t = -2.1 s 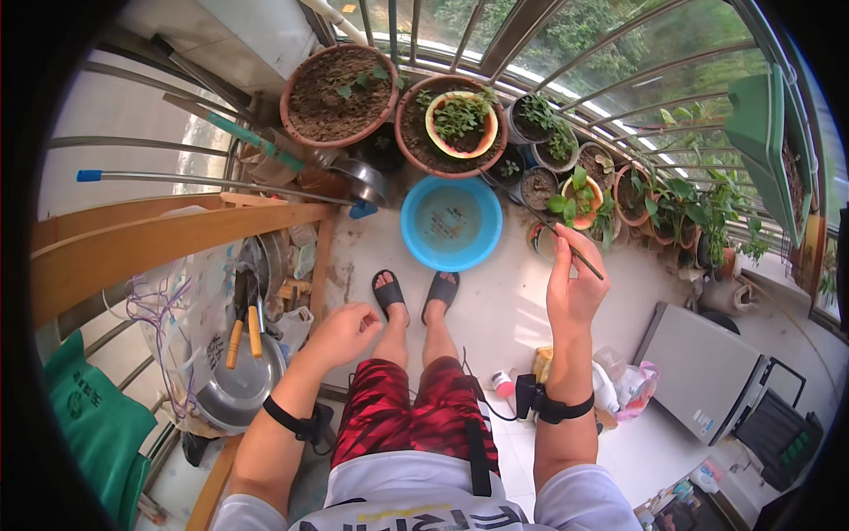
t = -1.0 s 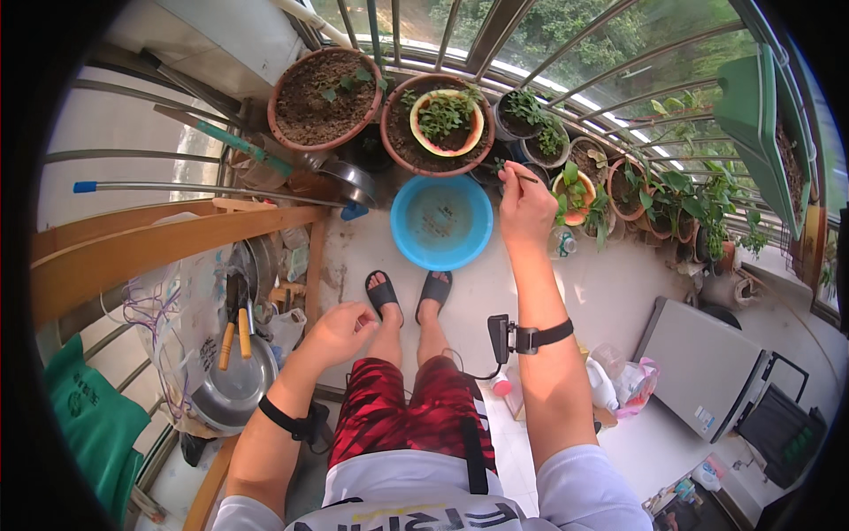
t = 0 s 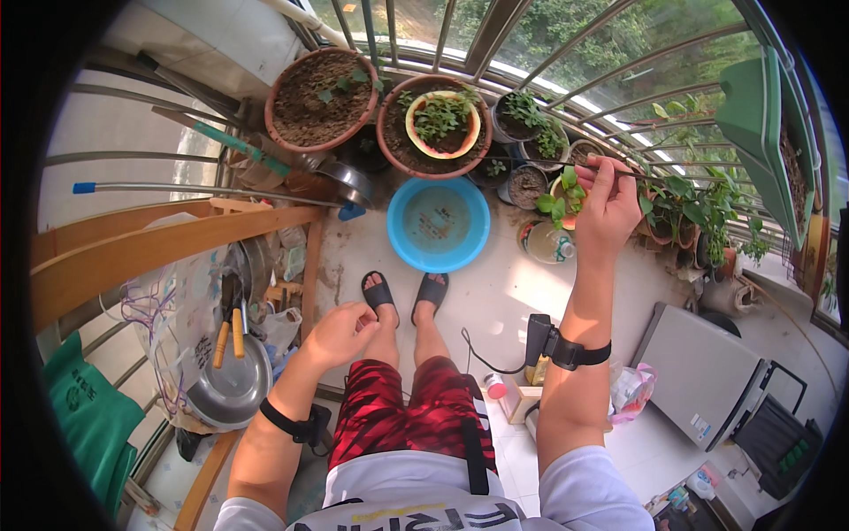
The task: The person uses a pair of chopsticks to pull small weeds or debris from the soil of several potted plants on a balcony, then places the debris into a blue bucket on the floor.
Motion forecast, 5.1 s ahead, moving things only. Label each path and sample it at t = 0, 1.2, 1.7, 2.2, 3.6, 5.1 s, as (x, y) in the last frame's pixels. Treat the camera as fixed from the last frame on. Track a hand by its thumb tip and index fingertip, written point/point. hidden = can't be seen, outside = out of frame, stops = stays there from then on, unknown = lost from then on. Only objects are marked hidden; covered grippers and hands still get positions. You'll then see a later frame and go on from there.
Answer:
thin dark stick: (594, 169) (569, 144) (569, 149) (580, 133) (577, 125) (554, 135)
left hand: (376, 326)/(371, 319) (378, 322)/(373, 315) (379, 318)/(375, 312) (381, 319)/(375, 312) (496, 307)/(486, 305) (492, 312)/(483, 309)
right hand: (605, 164)/(595, 159) (583, 144)/(573, 141) (589, 149)/(579, 144) (591, 133)/(585, 129) (587, 126)/(580, 126) (556, 137)/(552, 133)

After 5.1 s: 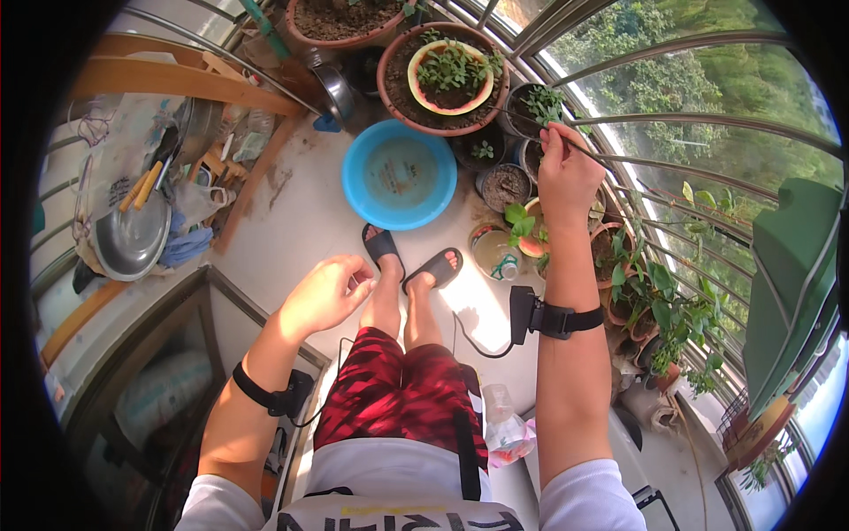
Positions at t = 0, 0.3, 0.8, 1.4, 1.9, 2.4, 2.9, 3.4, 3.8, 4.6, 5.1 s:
thin dark stick: (550, 133) (554, 137) (538, 175) (520, 171) (524, 174) (548, 191) (641, 107) outside outside outside outside
left hand: (372, 286)/(366, 278) (375, 285)/(368, 277) (375, 290)/(369, 281) (382, 290)/(375, 281) (385, 295)/(377, 285) (379, 298)/(371, 290) (361, 289)/(355, 281) (332, 274)/(328, 268) (302, 257)/(299, 252) (329, 233)/(325, 231) (339, 228)/(334, 227)
right hand: (552, 135)/(549, 130) (554, 144)/(552, 138) (536, 174)/(537, 167) (521, 181)/(522, 170) (521, 178)/(522, 168) (550, 199)/(549, 187) (659, 119)/(650, 105) outside outside outside outside

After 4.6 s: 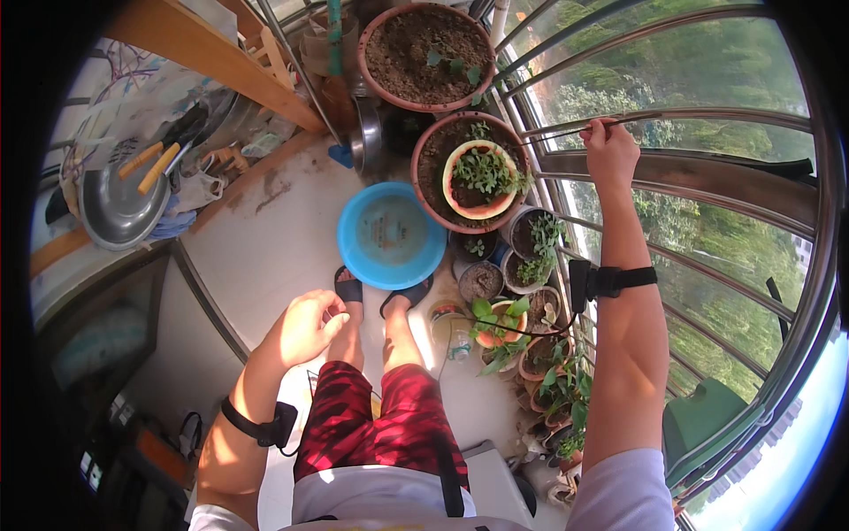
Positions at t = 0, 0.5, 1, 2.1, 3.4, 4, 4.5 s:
thin dark stick: (586, 129) (594, 132) (612, 131) (638, 117) (659, 192) (614, 156) (577, 144)
right hand: (597, 118)/(592, 122) (604, 122)/(600, 126) (629, 122)/(622, 126) (666, 104)/(654, 105) (695, 196)/(685, 193) (632, 152)/(624, 152) (599, 134)/(594, 135)

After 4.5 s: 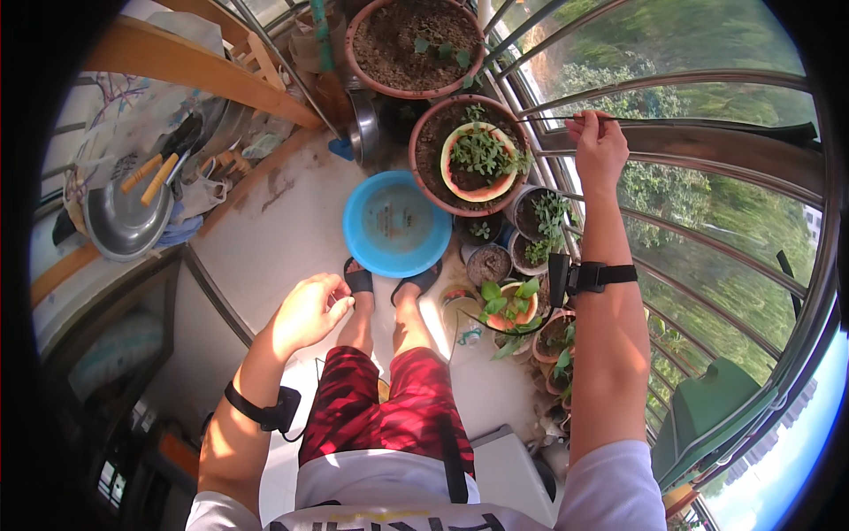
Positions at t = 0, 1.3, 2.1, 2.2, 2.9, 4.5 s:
thin dark stick: (570, 118) (580, 125) (606, 129) (617, 130) (642, 279) (578, 233)
left hand: (351, 303)/(343, 295) (346, 302)/(338, 296) (348, 310)/(341, 303) (347, 310)/(340, 302) (343, 316)/(336, 308) (329, 314)/(324, 307)
right hand: (592, 107)/(587, 109) (591, 117)/(587, 117) (619, 117)/(614, 123) (628, 122)/(623, 128) (673, 300)/(667, 294) (593, 230)/(588, 236)

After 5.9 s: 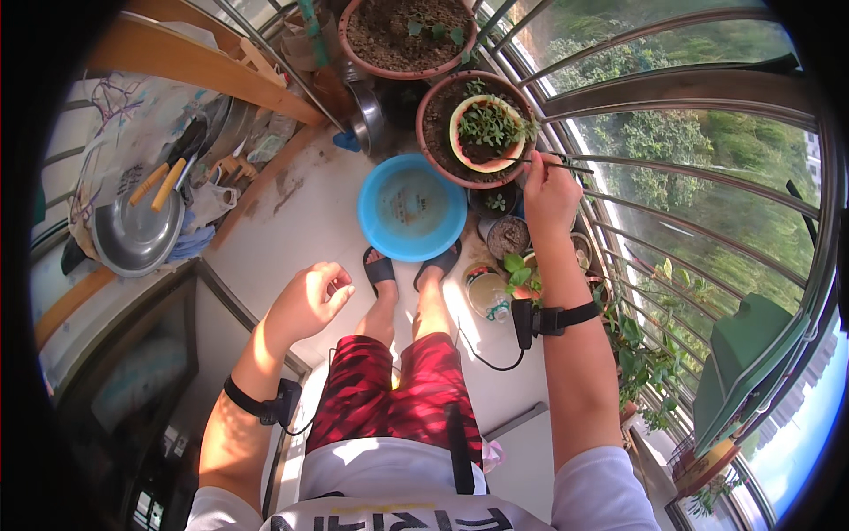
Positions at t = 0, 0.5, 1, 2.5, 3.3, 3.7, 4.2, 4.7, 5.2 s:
thin dark stick: (531, 161) (534, 173) (542, 167) (540, 138) (525, 132) (593, 154) (633, 187) (618, 157) (587, 115)
left hand: (351, 290)/(345, 284) (351, 293)/(344, 286) (353, 296)/(346, 290) (360, 297)/(352, 291) (355, 296)/(348, 290) (355, 296)/(348, 290) (363, 290)/(357, 283) (372, 290)/(366, 282) (371, 290)/(365, 283)
right hand: (531, 156)/(533, 162) (544, 160)/(543, 167) (549, 165)/(548, 169) (543, 130)/(544, 131) (523, 126)/(523, 127) (607, 148)/(601, 148) (654, 185)/(646, 186) (631, 151)/(625, 153) (589, 106)/(587, 111)

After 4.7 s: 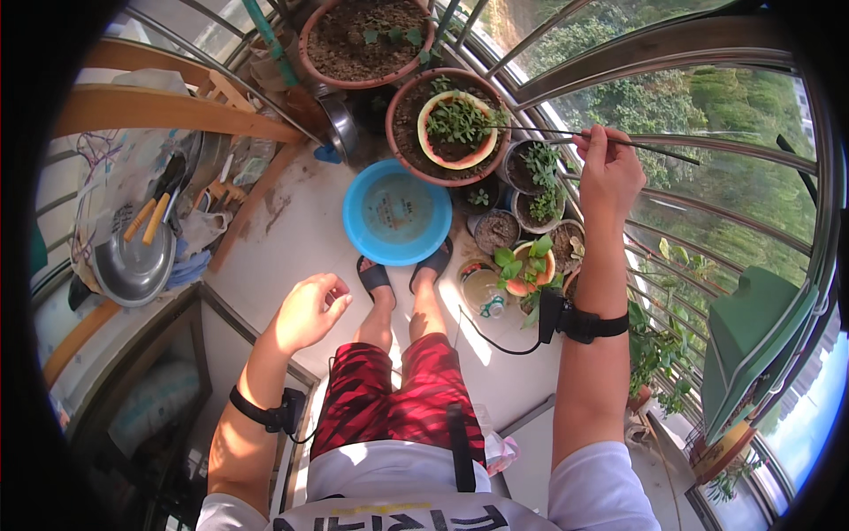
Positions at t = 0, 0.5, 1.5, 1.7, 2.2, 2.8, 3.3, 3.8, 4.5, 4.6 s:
thin dark stick: (584, 134) (546, 96) (622, 229) (624, 236) (603, 209) (620, 221) (633, 247) (628, 257) (623, 323) (627, 345)
left hand: (347, 299)/(342, 292) (347, 299)/(341, 292) (351, 301)/(345, 293) (357, 302)/(349, 294) (362, 301)/(354, 295) (342, 302)/(335, 296) (349, 301)/(342, 294) (349, 305)/(342, 299) (363, 308)/(355, 302) (375, 310)/(367, 302)
right hand: (596, 126)/(591, 130) (546, 85)/(546, 91) (641, 235)/(634, 232) (642, 243)/(634, 238) (611, 213)/(605, 215) (634, 223)/(627, 224) (654, 255)/(646, 252) (641, 265)/(634, 259) (642, 333)/(634, 324) (646, 354)/(637, 345)

